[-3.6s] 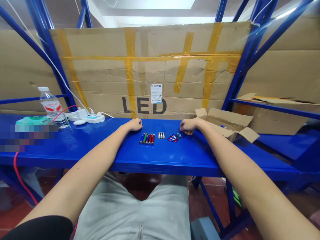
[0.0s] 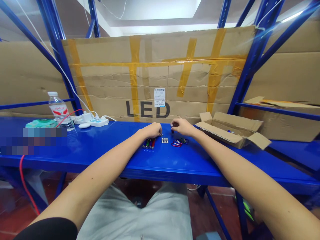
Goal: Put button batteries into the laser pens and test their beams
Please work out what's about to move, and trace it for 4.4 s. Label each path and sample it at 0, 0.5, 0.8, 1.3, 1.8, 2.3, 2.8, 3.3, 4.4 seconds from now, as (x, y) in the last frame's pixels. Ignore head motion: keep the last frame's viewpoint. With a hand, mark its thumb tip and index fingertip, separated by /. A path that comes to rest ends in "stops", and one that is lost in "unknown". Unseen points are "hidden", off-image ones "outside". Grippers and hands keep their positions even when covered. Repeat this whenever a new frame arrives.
silver button battery: (162, 135) (162, 134) (166, 128) hidden hidden hidden hidden hidden hidden
silver button battery: hidden hidden hidden hidden hidden hidden (163, 134) (165, 128) (167, 126)
left hand: (159, 135)/(161, 136) (159, 134)/(159, 134) (167, 127)/(169, 128) (161, 132)/(163, 133) (161, 135)/(163, 137) (161, 135)/(163, 137) (159, 136)/(162, 136) (163, 130)/(165, 131) (166, 126)/(170, 128)
right hand: (173, 128)/(171, 127) (170, 131)/(166, 130) (168, 132)/(167, 130) (170, 134)/(167, 132) (170, 134)/(166, 133) (170, 133)/(167, 132) stops

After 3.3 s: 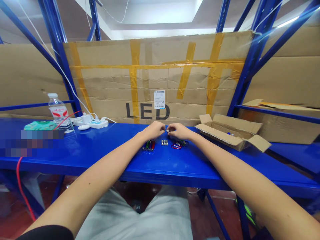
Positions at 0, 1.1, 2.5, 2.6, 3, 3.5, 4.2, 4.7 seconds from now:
red laser pen: (168, 133) (168, 132) (167, 125) stops
left hand: (163, 132)/(164, 133) (165, 128)/(169, 130) (164, 125)/(164, 126) (165, 125)/(164, 127) (166, 124)/(166, 126) (167, 123)/(165, 125) (165, 126)/(166, 127) (164, 123)/(164, 124)
right hand: (169, 134)/(167, 133) (169, 134)/(168, 133) (166, 128)/(164, 124) (167, 128)/(167, 125) (168, 125)/(168, 129) (166, 124)/(167, 127) (166, 125)/(170, 132) (166, 127)/(167, 124)

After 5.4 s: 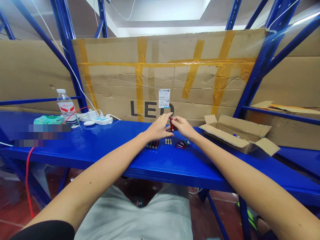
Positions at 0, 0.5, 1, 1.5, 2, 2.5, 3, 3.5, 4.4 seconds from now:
red laser pen: (171, 124) (168, 122) (166, 120) (166, 120) (166, 120) (162, 120) (161, 121) (169, 123) (170, 123)
red carabiner clip: (180, 146) (180, 146) (179, 145) (178, 126) (174, 125) (170, 125) (170, 123) (174, 119) (174, 119)
left hand: (173, 135)/(174, 114) (172, 130)/(169, 116) (171, 128)/(168, 114) (171, 128)/(167, 115) (173, 126)/(168, 114) (169, 124)/(163, 115) (167, 126)/(163, 115) (169, 125)/(172, 117) (169, 124)/(171, 120)
right hand: (169, 120)/(172, 122) (173, 128)/(178, 132) (179, 149)/(179, 148) (177, 127)/(176, 127) (171, 126)/(172, 123) (169, 129)/(163, 124) (172, 125)/(167, 122) (175, 121)/(171, 117) (174, 120)/(172, 118)

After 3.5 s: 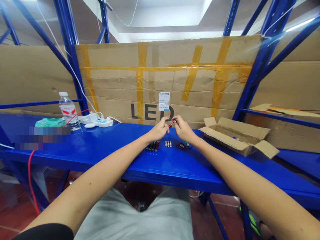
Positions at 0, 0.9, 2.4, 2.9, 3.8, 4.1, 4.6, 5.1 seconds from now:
left hand: (169, 127)/(172, 119) (169, 127)/(171, 122) (160, 110)/(165, 118) (152, 108)/(163, 115) (147, 106)/(161, 111) (149, 107)/(163, 113) stops
right hand: (175, 123)/(171, 120) (174, 123)/(172, 121) (174, 123)/(174, 124) (174, 124)/(175, 125) (170, 127)/(170, 127) stops

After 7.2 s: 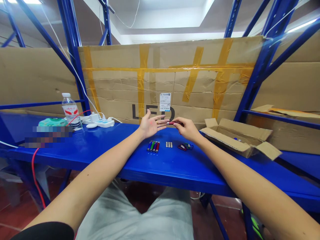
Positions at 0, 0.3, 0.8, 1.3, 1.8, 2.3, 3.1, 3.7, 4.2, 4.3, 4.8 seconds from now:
red laser pen: (171, 123) (170, 126) (169, 130) (169, 139) (169, 140) (169, 140) hidden hidden (172, 141) stops
red laser pen: (158, 146) (158, 146) (158, 146) (158, 146) (158, 146) (158, 146) (158, 146) (159, 145) (185, 138) stops
left hand: (151, 108)/(166, 116) (171, 129)/(171, 125) (169, 129)/(169, 131) (168, 138)/(166, 140) (166, 139)/(166, 141) (166, 140)/(166, 141) (159, 139)/(159, 140) (160, 140)/(160, 141) (165, 140)/(168, 142) (165, 139)/(171, 142) (165, 141)/(172, 145)
right hand: (174, 123)/(171, 124) (172, 126)/(173, 129) (172, 133)/(170, 132) (172, 140)/(170, 141) (174, 139)/(170, 142) (175, 139)/(170, 141) (164, 143)/(156, 146) (164, 156)/(165, 156) (180, 134)/(181, 133) stops

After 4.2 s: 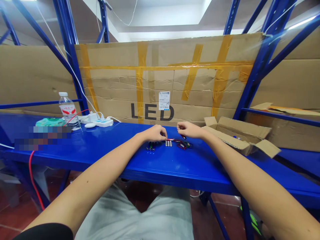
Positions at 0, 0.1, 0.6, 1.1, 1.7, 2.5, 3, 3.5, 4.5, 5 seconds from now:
red laser pen: (184, 137) (184, 138) (183, 138) (182, 138) (182, 139) (180, 137) (173, 136) (175, 132) hidden hidden
silver button battery: (166, 142) (166, 142) (167, 142) (166, 142) (167, 143) (167, 142) (171, 130) hidden hidden hidden
left hand: (165, 139)/(167, 141) (165, 138)/(170, 141) (164, 140)/(171, 144) (161, 141)/(166, 144) (165, 144)/(169, 144) (164, 145)/(166, 145) (170, 130)/(172, 130) (162, 136)/(166, 138) (172, 136)/(185, 125) (170, 132)/(182, 123)
right hand: (180, 133)/(181, 132) (180, 134)/(180, 133) (180, 134)/(180, 133) (180, 134)/(180, 133) (180, 134)/(180, 133) (179, 133)/(177, 130) (173, 135)/(173, 136) (175, 133)/(171, 132) (173, 133)/(171, 132) (174, 132)/(172, 130)

